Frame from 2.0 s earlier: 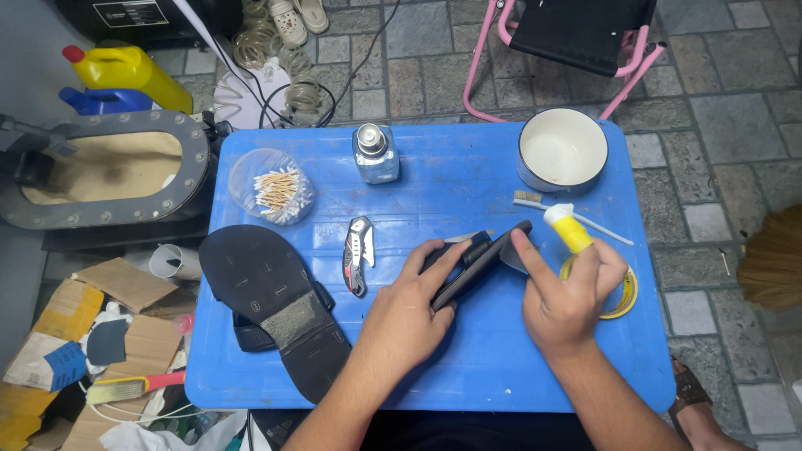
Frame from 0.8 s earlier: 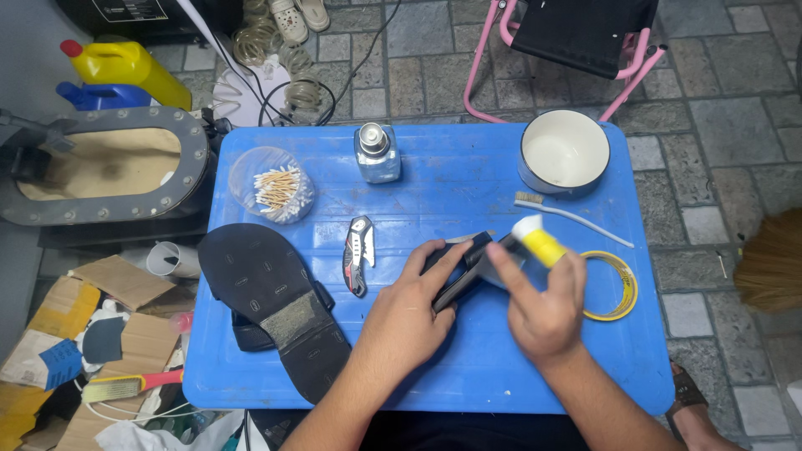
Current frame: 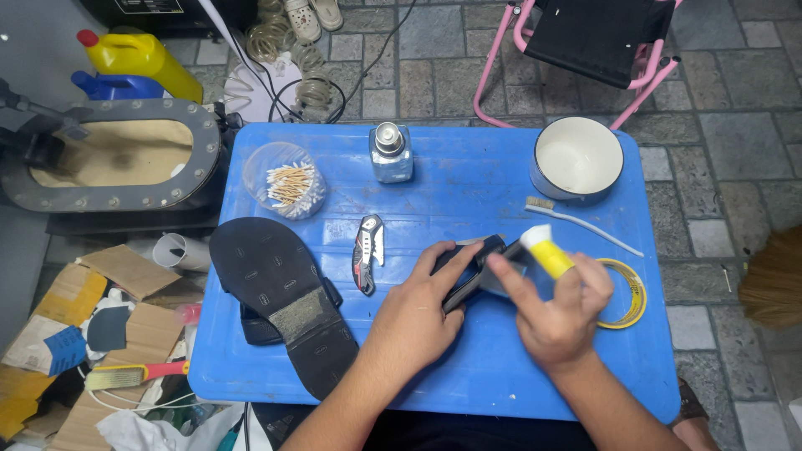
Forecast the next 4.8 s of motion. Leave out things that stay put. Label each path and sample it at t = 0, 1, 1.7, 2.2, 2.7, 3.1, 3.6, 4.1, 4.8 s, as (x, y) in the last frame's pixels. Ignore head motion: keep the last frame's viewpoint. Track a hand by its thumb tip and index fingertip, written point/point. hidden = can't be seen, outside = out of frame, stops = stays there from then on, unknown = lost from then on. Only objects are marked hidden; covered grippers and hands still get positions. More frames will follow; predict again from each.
small dark gray sandpaper piece: (495, 279) (485, 289) (510, 264) (529, 247) (527, 250) (526, 252) (506, 268) (544, 235) (545, 236)
right hand: (533, 278)/(503, 255) (526, 282)/(493, 264) (547, 268)/(522, 236) (548, 265)/(520, 234) (548, 266)/(526, 233) (544, 269)/(526, 234) (541, 271)/(517, 242) (548, 259)/(539, 228) (553, 261)/(538, 228)

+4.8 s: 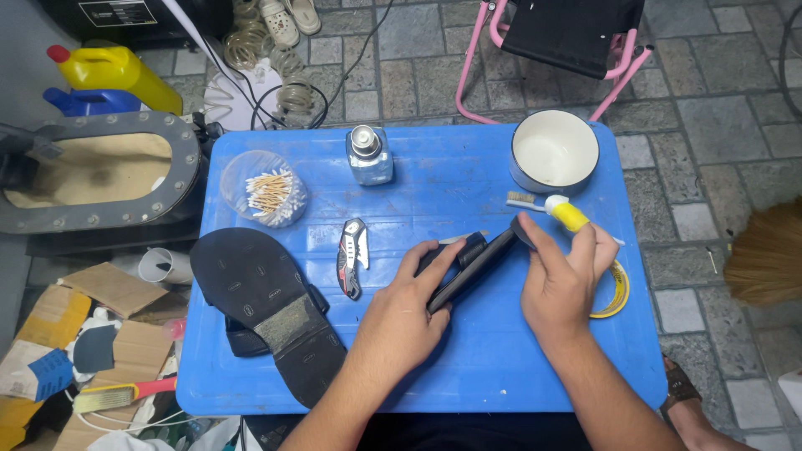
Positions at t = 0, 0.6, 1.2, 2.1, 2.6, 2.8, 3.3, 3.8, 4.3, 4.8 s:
small dark gray sandpaper piece: (521, 233) (498, 259) (484, 272) (513, 245) (457, 305) (499, 262) (469, 286) (482, 275) (524, 230) (489, 265)
right hand: (531, 257)/(514, 225) (524, 274)/(495, 247) (525, 272)/(493, 245) (529, 261)/(508, 228) (499, 294)/(464, 279) (524, 282)/(492, 251) (508, 286)/(473, 263) (518, 278)/(488, 251) (531, 254)/(513, 223) (521, 267)/(494, 240)

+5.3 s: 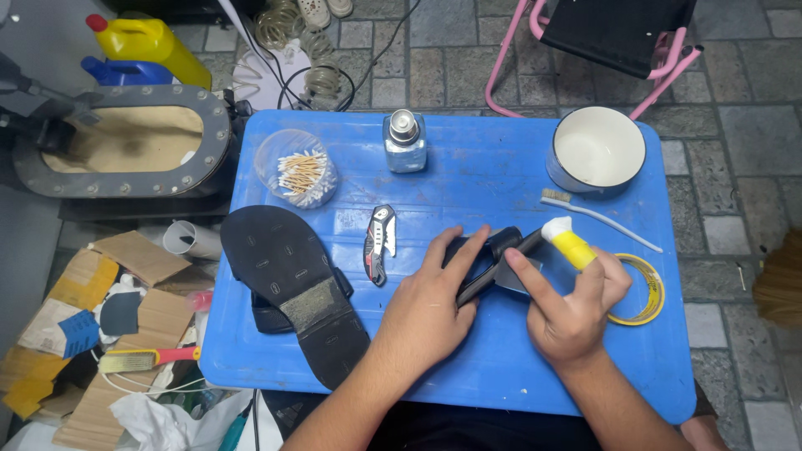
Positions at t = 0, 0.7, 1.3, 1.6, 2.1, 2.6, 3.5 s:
black slide sandal: (486, 268) (473, 280) (465, 280) (463, 281) (465, 280) (467, 272) (479, 260)
small dark gray sandpaper piece: (509, 276) (510, 274) (480, 298) (479, 300) (481, 293) (609, 241) (548, 242)
left hand: (469, 306)/(482, 226) (447, 321)/(444, 303) (448, 322)/(442, 260) (450, 321)/(451, 259) (451, 322)/(451, 260) (447, 322)/(441, 256) (464, 309)/(464, 246)
right hand: (538, 282)/(509, 259) (536, 284)/(502, 260) (514, 294)/(478, 281) (514, 294)/(483, 279) (516, 291)/(479, 276) (604, 249)/(600, 227) (539, 249)/(544, 230)

